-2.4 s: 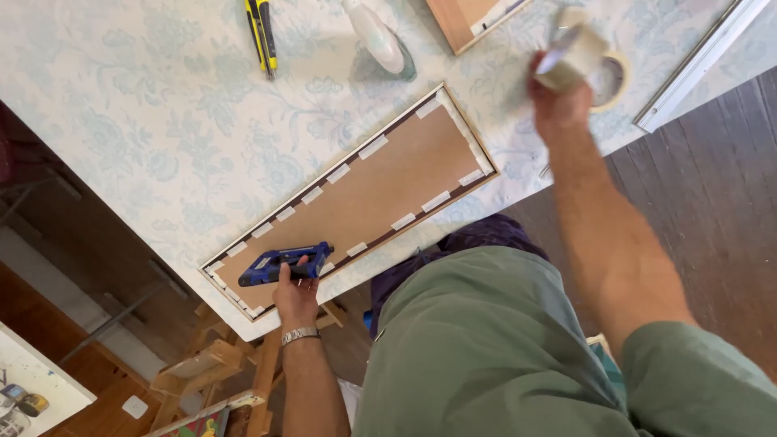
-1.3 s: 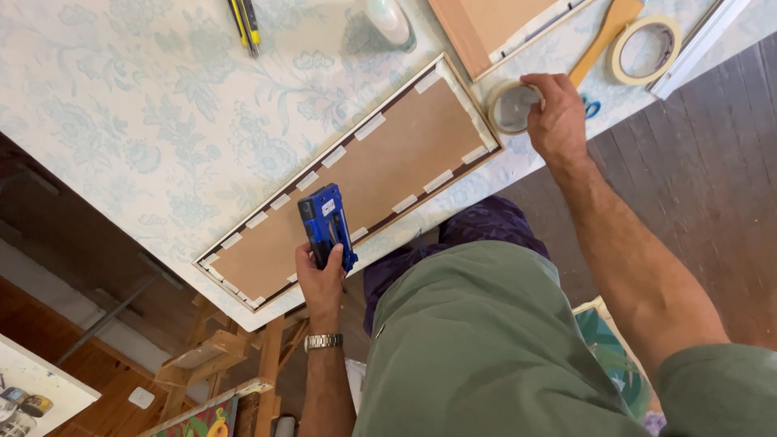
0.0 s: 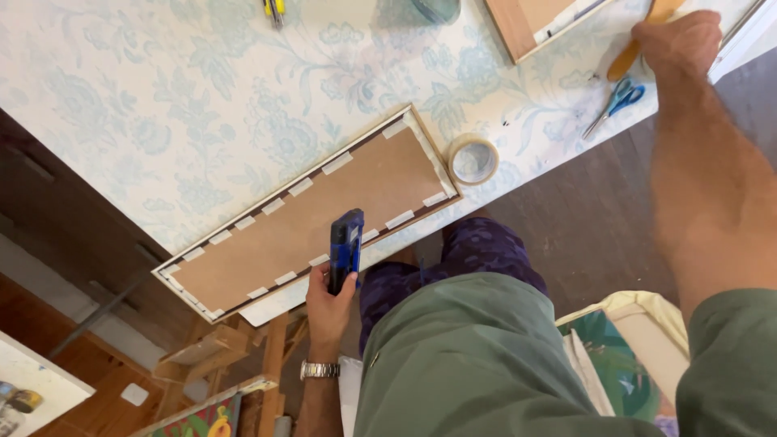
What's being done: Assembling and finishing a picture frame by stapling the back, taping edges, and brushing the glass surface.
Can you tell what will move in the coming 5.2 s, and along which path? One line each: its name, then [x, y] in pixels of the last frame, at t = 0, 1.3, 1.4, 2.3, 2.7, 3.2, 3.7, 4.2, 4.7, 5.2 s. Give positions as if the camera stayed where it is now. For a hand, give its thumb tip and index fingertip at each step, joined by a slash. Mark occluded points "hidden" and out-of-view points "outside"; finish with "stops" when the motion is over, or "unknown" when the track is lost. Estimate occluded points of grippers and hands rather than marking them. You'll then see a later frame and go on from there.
blue staple gun: [346, 248] [350, 247] [349, 250] [323, 248] [332, 250] [395, 218] [414, 208] [412, 205] [419, 203] [419, 201]
cream masking tape roll: hidden [739, 53] [664, 77] [224, 105] [172, 93] stops
wooden-handled brush: [634, 49] [717, 51] [643, 84] [196, 109] [190, 114] stops
blue-handled scissors: [616, 104] [616, 104] [612, 112] [349, 109] [210, 108] stops
left hand: [352, 274]/[340, 269] [356, 274]/[344, 265] [355, 277]/[343, 266] [320, 277]/[315, 261] [324, 282]/[318, 265] [386, 248]/[381, 226] [402, 240]/[399, 217] [401, 233]/[396, 213] [420, 228]/[398, 196] [412, 226]/[402, 207]
right hand: [634, 27]/[689, 26] [696, 58]/[728, 50] [619, 83]/[671, 84] [234, 127]/[213, 117] [445, 153]/[451, 135] [456, 195]/[457, 169] [450, 191]/[456, 174] [448, 188]/[456, 174] stops

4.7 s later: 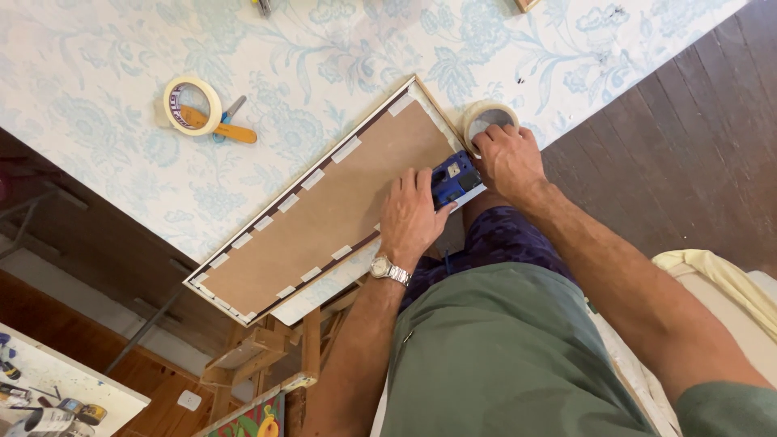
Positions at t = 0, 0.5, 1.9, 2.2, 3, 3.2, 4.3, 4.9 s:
blue staple gun: [448, 182] [448, 181] [445, 181] [445, 181] [401, 127] [405, 128] [410, 127] [399, 169]
clear packing tape roll: [490, 126] [493, 127] [496, 132] [494, 131] [463, 70] [461, 74] [460, 77] [414, 53]
left hand: [452, 208]/[426, 178] [444, 207]/[431, 189] [442, 205]/[434, 193] [436, 203]/[430, 200] [396, 152]/[387, 146] [397, 148]/[389, 141] [401, 152]/[394, 139] [399, 201]/[386, 183]
right hand: [475, 162]/[480, 146] [476, 159]/[480, 149] [476, 160]/[485, 155] [475, 158]/[484, 155] [436, 109]/[446, 90] [437, 110]/[447, 91] [442, 113]/[447, 105] [418, 92]/[417, 90]

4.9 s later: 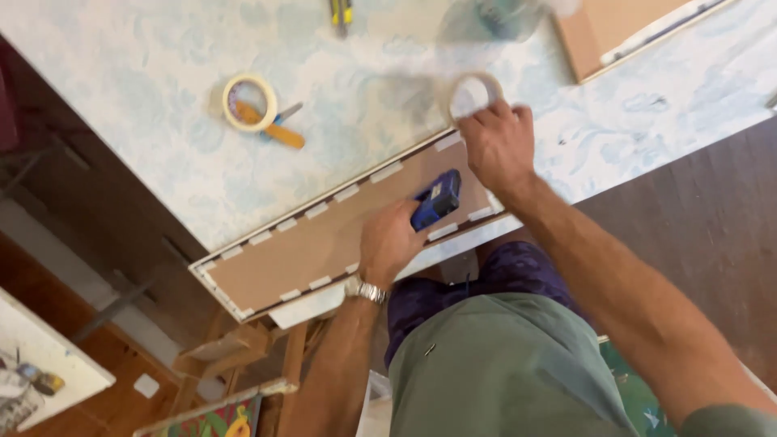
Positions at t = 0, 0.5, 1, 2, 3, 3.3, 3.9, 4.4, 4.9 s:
blue staple gun: [436, 200] [387, 252] [439, 209] [411, 190] [484, 234] [477, 227] [341, 239] [323, 230] [331, 228]
clear packing tape roll: [472, 97] [388, 131] [388, 131] [389, 133] [381, 138] [377, 141] [309, 174] stops
left hand: [431, 231]/[420, 210] [390, 279]/[381, 260] [383, 180]/[393, 156] [383, 159]/[391, 157] [386, 164]/[394, 156] [382, 170]/[386, 162] [320, 205]/[315, 196] [322, 204]/[321, 194] [312, 199]/[317, 196]
right hand: [468, 132]/[466, 130] [414, 202]/[426, 193] [421, 221]/[447, 220] [406, 213]/[423, 207] [480, 255]/[498, 260] [470, 251]/[491, 255] [337, 260]/[354, 254] [320, 253]/[335, 247] [328, 250]/[342, 243]

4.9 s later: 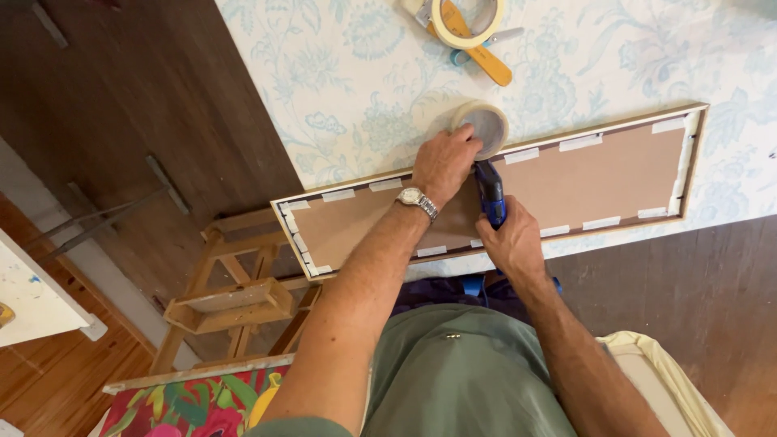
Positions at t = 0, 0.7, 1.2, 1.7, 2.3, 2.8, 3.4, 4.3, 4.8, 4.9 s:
blue staple gun: [490, 194] [512, 214] [569, 274] [452, 224] [398, 209] [395, 209] [426, 245] [564, 256] [570, 279] [568, 282]
clear packing tape roll: [480, 129] [477, 130] [457, 137] [372, 151] [376, 150] [375, 149] [373, 152] [411, 312] [412, 288] [413, 285]
left hand: [467, 155]/[474, 152] [469, 158]/[472, 153] [456, 169]/[455, 155] [379, 181]/[380, 174] [383, 176]/[381, 174] [378, 170]/[379, 173] [384, 180]/[381, 170] [406, 324]/[408, 326] [417, 305]/[418, 301] [419, 301]/[421, 298]
right hand: [483, 219]/[497, 214] [506, 240]/[518, 238] [557, 286]/[567, 290] [445, 255]/[457, 248] [391, 237]/[407, 225] [390, 235]/[403, 228] [421, 271]/[437, 263] [555, 271]/[564, 257] [568, 293]/[575, 285] [565, 296]/[574, 293]

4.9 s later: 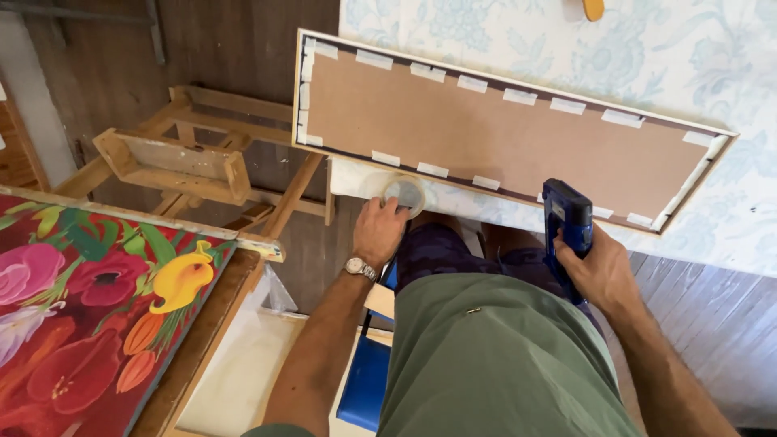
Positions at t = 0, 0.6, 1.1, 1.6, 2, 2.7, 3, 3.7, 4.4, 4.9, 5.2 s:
blue staple gun: [567, 231] [493, 148] [436, 122] [430, 124] [442, 116] [433, 119] [436, 118] [422, 111] [588, 139] [554, 145] [530, 148]
clear packing tape roll: [403, 195] [410, 183] [395, 179] [405, 174] [406, 175] [411, 171] [414, 170] [399, 177] [401, 182] [478, 205] [477, 204]
left hand: [398, 218]/[401, 217] [416, 191]/[397, 172] [392, 149]/[392, 144] [401, 145]/[400, 139] [398, 138]/[397, 139] [405, 140]/[403, 134] [409, 140]/[406, 132] [394, 147]/[395, 145] [405, 148]/[409, 151] [473, 178]/[481, 180] [480, 179]/[484, 172]
right hand: [560, 240]/[565, 245] [500, 164]/[509, 147] [436, 134]/[444, 127] [437, 111]/[426, 113] [457, 108]/[453, 98] [450, 111]/[450, 98] [455, 108]/[450, 101] [425, 123]/[432, 111] [608, 159]/[606, 134] [561, 141]/[558, 145] [540, 141]/[533, 144]

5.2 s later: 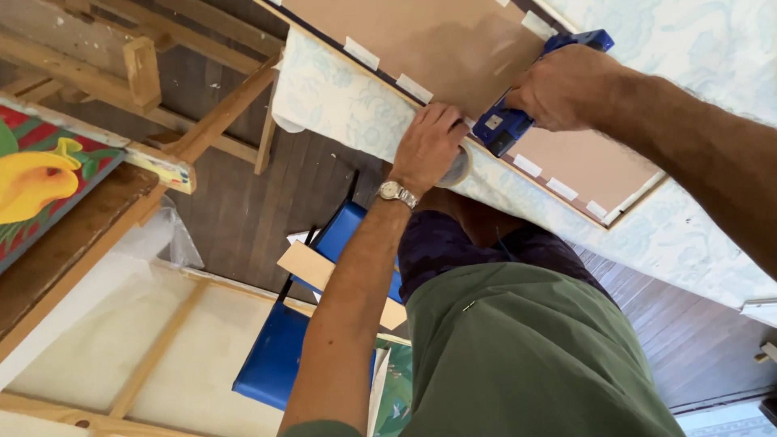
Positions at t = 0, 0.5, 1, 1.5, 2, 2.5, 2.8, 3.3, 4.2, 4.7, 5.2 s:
blue staple gun: [522, 109] [513, 112] [511, 113] [511, 111] [519, 110] [657, 112] [635, 227] [628, 246] [603, 170] stops
clear packing tape roll: [449, 164] [455, 162] [458, 163] [457, 163] [461, 164] [457, 169] [458, 166] [481, 184] [530, 209] stops
left hand: [459, 136]/[465, 128] [466, 133]/[466, 129] [468, 124]/[467, 127] [471, 127]/[468, 131] [472, 124]/[471, 131] [471, 136]/[475, 138] [469, 138]/[474, 140] [497, 161]/[497, 158] [545, 182]/[546, 178] stops
right hand: [536, 101]/[525, 106] [518, 110]/[520, 108] [523, 115]/[532, 113] [526, 121]/[526, 110] [528, 110]/[535, 107] [643, 143]/[671, 137] [625, 246]/[638, 256] [641, 262]/[641, 247] [619, 170]/[606, 171] [613, 182]/[607, 167] [612, 175]/[623, 164]

